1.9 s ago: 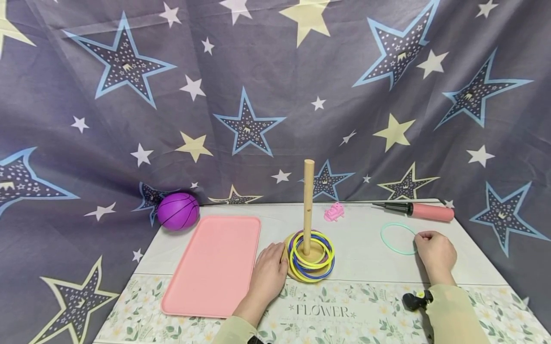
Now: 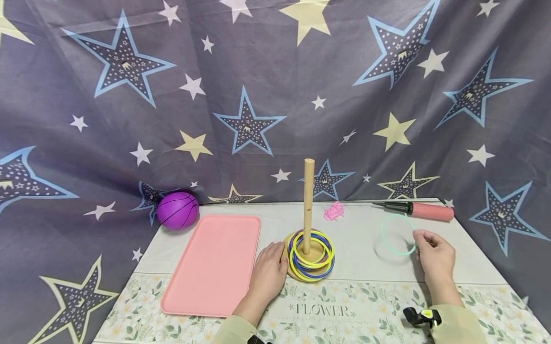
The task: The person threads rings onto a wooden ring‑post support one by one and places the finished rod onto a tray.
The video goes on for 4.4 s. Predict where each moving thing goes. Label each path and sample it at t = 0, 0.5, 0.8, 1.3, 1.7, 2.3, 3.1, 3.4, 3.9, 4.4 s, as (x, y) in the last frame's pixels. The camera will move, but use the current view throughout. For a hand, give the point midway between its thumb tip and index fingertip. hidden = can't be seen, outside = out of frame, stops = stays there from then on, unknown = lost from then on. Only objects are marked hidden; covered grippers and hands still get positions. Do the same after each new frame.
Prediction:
mint green ring: (399, 235) (377, 229) (371, 226) (363, 219) (351, 211) (336, 199) (322, 185) (318, 182) (317, 182) (312, 188)
right hand: (409, 231) (387, 221) (380, 216) (371, 207) (361, 198) (347, 184) (334, 169) (331, 167) (327, 170) (325, 176)

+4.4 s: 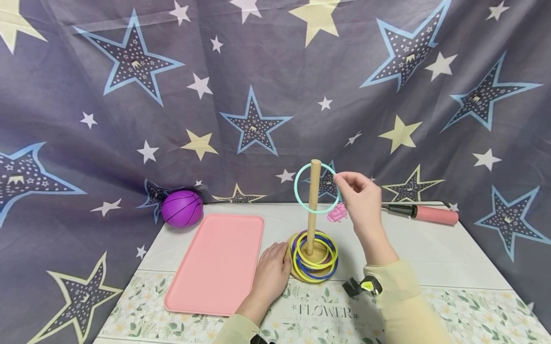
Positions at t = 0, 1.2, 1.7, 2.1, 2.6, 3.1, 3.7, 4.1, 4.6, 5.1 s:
mint green ring: (318, 188) (319, 222) (317, 232) (317, 238) (316, 242) (316, 246) (317, 254) stops
right hand: (330, 177) (329, 212) (327, 221) (327, 226) (325, 230) (325, 233) (329, 231) (338, 234) (343, 236) (336, 233)

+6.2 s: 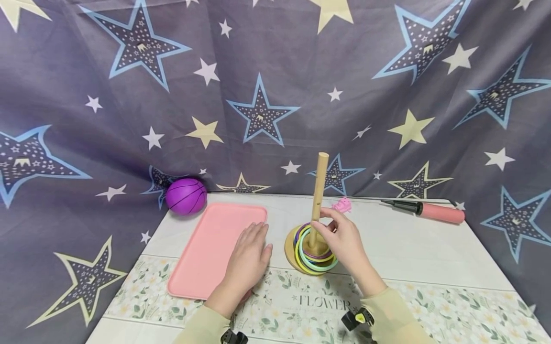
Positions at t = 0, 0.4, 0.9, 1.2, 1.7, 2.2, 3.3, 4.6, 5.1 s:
mint green ring: (318, 249) (318, 249) (318, 250) (317, 249) (308, 247) (298, 246) (268, 240) (234, 239) (232, 240)
wooden ring post with stacked rings: (315, 228) (314, 228) (314, 228) (312, 228) (304, 225) (293, 222) (263, 217) (228, 217) (225, 220)
left hand: (263, 234) (248, 230) (223, 229) (209, 229) (190, 230) (182, 236) (181, 245) unknown
right hand: (308, 218) (306, 219) (305, 220) (303, 220) (294, 218) (283, 215) (252, 208) (216, 206) (214, 208)

